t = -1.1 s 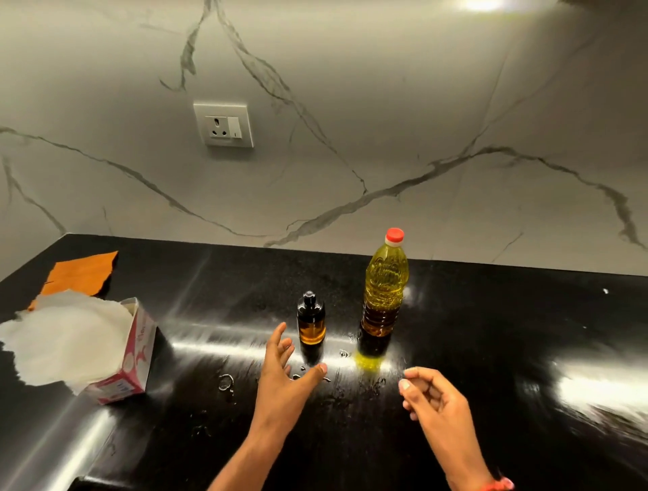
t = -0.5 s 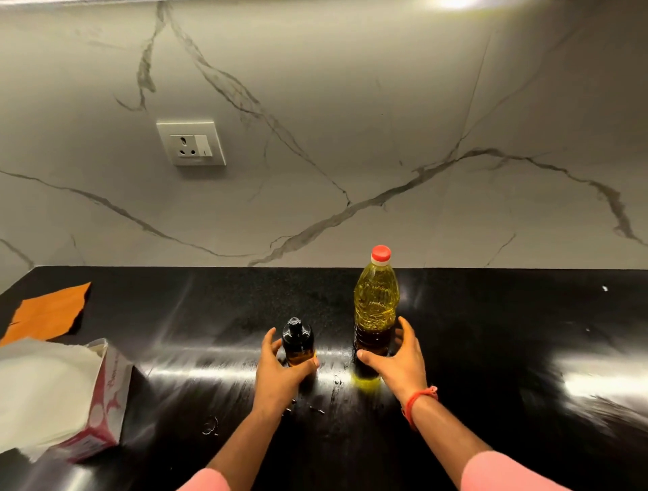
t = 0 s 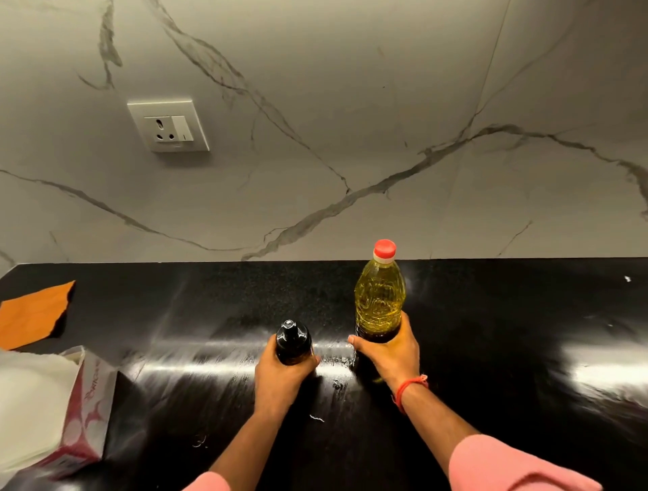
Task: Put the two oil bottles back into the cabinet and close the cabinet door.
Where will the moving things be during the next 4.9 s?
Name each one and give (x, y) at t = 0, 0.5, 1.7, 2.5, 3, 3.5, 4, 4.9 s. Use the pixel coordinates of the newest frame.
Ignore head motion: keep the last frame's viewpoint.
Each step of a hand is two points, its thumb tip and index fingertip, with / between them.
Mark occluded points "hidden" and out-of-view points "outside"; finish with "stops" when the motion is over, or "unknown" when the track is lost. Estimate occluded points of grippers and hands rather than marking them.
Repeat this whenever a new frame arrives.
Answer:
small amber oil bottle with black cap: (294, 349) (300, 357) hidden outside hidden hidden hidden hidden
left hand: (320, 362)/(302, 346) (323, 375)/(308, 356) unknown
right hand: (348, 341)/(383, 310) (357, 357)/(378, 324) unknown

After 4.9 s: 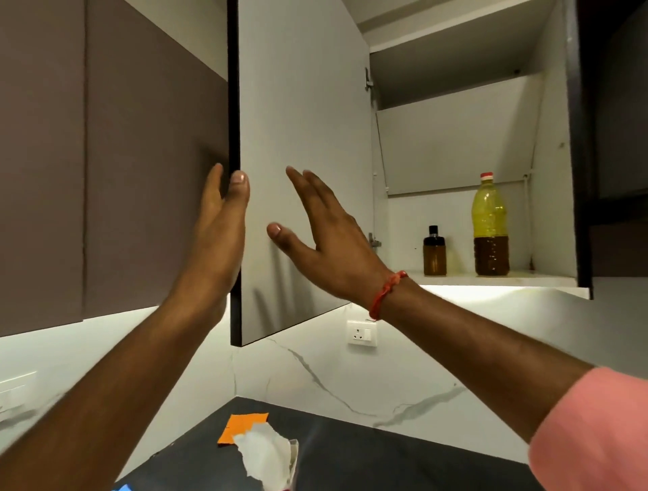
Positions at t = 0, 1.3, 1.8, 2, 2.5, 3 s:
brown cabinet door with white inner face: (302, 157) (458, 179) (468, 178) stops
left hand: (236, 169)/(219, 154) (480, 292)/(455, 243) (484, 300)/(472, 260) (483, 301)/(472, 265) (474, 310)/(468, 269) (464, 315)/(465, 273)
right hand: (270, 221)/(292, 162) (507, 281)/(525, 224) (530, 295)/(548, 248) (526, 300)/(542, 257) (522, 311)/(540, 266) (522, 315)/(539, 267)

